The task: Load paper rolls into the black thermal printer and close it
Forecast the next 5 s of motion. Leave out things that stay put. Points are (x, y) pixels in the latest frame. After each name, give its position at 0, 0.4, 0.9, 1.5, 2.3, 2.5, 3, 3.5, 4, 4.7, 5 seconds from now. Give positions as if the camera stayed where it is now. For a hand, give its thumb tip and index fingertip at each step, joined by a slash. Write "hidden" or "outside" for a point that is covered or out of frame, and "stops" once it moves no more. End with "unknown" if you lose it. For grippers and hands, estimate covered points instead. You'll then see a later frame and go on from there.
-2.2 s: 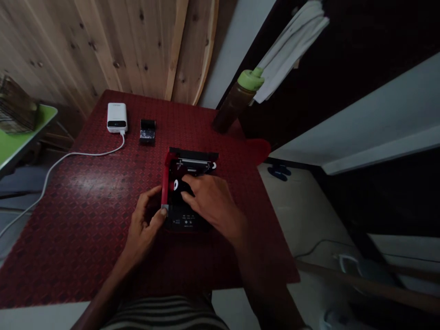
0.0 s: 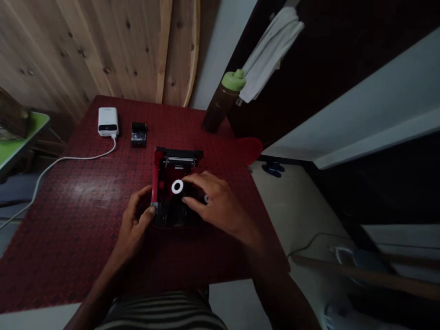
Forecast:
black paper roll with white end: (182, 188) (169, 187) (172, 186) (171, 190) hidden hidden hidden hidden (175, 191) (170, 189) (187, 186)
left hand: (155, 203)/(153, 188) (154, 203)/(153, 188) (154, 203)/(153, 189) (151, 192)/(147, 178) (165, 190)/(156, 175) (165, 190)/(156, 175) (158, 200)/(153, 183) (161, 198)/(155, 182) (157, 199)/(154, 183) stops
right hand: (186, 197)/(179, 189) (178, 189)/(170, 190) (180, 187)/(165, 189) (180, 191)/(172, 198) (185, 208)/(174, 208) (182, 210)/(174, 206) (188, 224)/(203, 199) (185, 225)/(200, 204) (198, 220)/(206, 199) (174, 191)/(167, 191) (187, 191)/(179, 187)

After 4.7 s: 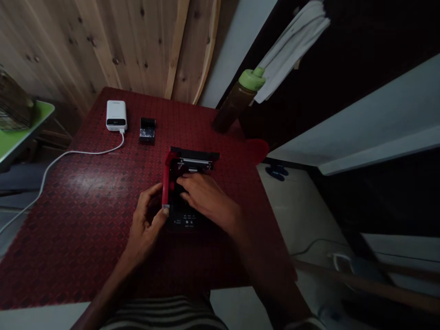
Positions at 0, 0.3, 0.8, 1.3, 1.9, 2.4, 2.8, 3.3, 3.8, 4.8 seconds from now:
black paper roll with white end: (180, 190) (202, 190) (218, 164) (215, 167) stops
black paper roll with white end: (219, 203) (219, 203) (219, 203) (219, 203) (238, 196) (185, 187) (181, 186) (183, 189) (185, 190) hidden
left hand: (168, 203)/(163, 185) (168, 204)/(164, 185) (169, 203)/(163, 184) (167, 203)/(163, 184) (169, 204)/(164, 185) (167, 205)/(163, 186) (168, 205)/(163, 185) (168, 205)/(163, 185) (169, 202)/(163, 184) (174, 194)/(166, 175)
right hand: (184, 192)/(177, 191) (201, 195)/(193, 189) (213, 165)/(219, 161) (224, 193)/(222, 188) (228, 201)/(225, 190) (194, 188)/(184, 189) (187, 188)/(179, 185) (188, 194)/(176, 195) (190, 195)/(188, 202) (198, 213)/(192, 210)

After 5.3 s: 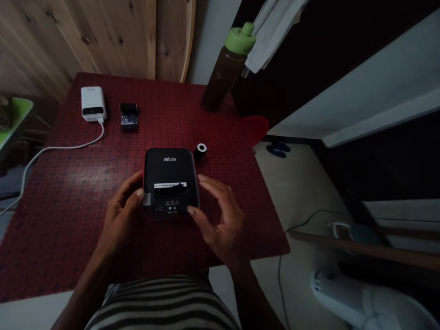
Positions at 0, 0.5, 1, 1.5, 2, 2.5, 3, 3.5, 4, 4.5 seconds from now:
black paper roll with white end: (201, 150) (201, 150) (201, 150) (201, 150) (201, 150) (201, 150) (201, 150) (201, 150) (222, 146) (173, 178)
black paper roll with white end: hidden hidden hidden (171, 182) (167, 179) (169, 176) (208, 186) (204, 183) stops
right hand: (190, 205)/(195, 183) (183, 220)/(194, 189) (182, 221)/(197, 190) (203, 184)/(192, 170) (172, 177)/(169, 179) (174, 179)/(169, 178) (204, 189)/(201, 181) (225, 174)/(216, 168) (211, 151)/(211, 143) (183, 186)/(172, 181)

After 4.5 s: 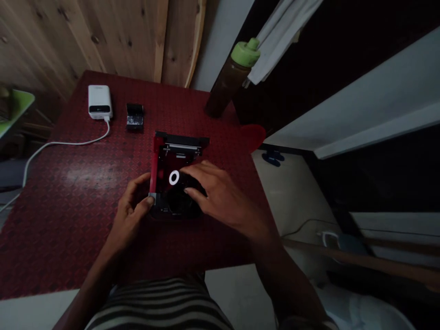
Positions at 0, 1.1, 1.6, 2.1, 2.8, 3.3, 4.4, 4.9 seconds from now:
black paper roll with white end: (179, 179) (174, 178) (174, 181) hidden hidden hidden (173, 177) (170, 173)
left hand: (155, 194)/(153, 175) (155, 194)/(152, 176) (148, 133)/(157, 137) (162, 181)/(153, 165) (159, 191)/(153, 174) (159, 193)/(155, 177) (154, 196)/(152, 176) (154, 196)/(151, 177)
right hand: (188, 187)/(178, 182) (179, 190)/(167, 194) (190, 191)/(178, 194) (188, 198)/(175, 199) (195, 215)/(200, 193) (187, 216)/(197, 198) (173, 177)/(165, 177) (174, 175)/(165, 168)

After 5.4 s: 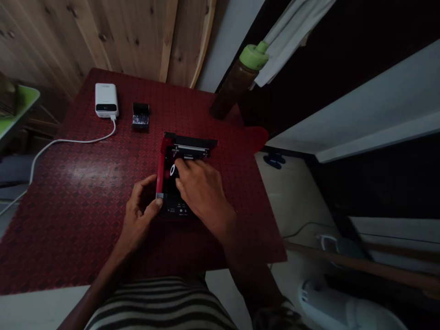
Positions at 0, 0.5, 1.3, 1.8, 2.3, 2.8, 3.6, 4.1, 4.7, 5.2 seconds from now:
black paper roll with white end: (177, 171) (229, 139) (213, 150) stops
black paper roll with white end: (218, 188) (218, 188) (219, 188) (249, 176) (180, 178) (177, 178) (181, 180) (182, 178) hidden hidden
left hand: (161, 196)/(157, 178) (159, 195)/(155, 177) (160, 193)/(157, 177) (160, 194)/(157, 177) (161, 195)/(157, 177) (162, 196)/(158, 178) (165, 193)/(160, 177) (162, 157)/(157, 145) (171, 176)/(160, 158) (171, 182)/(164, 165)
right hand: (181, 178)/(172, 171) (223, 143)/(225, 135) (214, 193)/(210, 180) (231, 182)/(224, 169) (187, 181)/(175, 180) (183, 179)/(173, 177) (183, 189)/(176, 198) (182, 186)/(181, 193) (192, 199)/(184, 200) (189, 198)/(184, 201)

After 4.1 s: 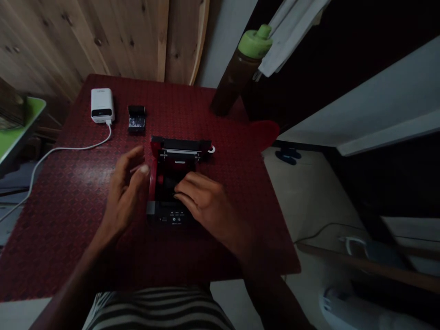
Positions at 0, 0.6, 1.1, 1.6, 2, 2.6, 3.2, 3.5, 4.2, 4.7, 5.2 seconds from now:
black paper roll with white end: (172, 185) hidden hidden hidden hidden (175, 186) (175, 186) (172, 182) (229, 189) (211, 192) (212, 193)
left hand: (148, 164)/(147, 151) (160, 183)/(151, 164) (161, 189)/(157, 170) (155, 201)/(152, 180) (153, 200)/(153, 180) (154, 199)/(153, 180) (150, 201)/(151, 182) stops
right hand: (175, 193)/(173, 200) (184, 207)/(175, 208) (180, 207)/(175, 209) (187, 228)/(203, 201) (184, 227)/(199, 201) (185, 230)/(200, 201) (177, 180)/(173, 189) (174, 183)/(170, 182) (218, 194)/(221, 184) (212, 202)/(207, 183) (213, 165)/(214, 153)

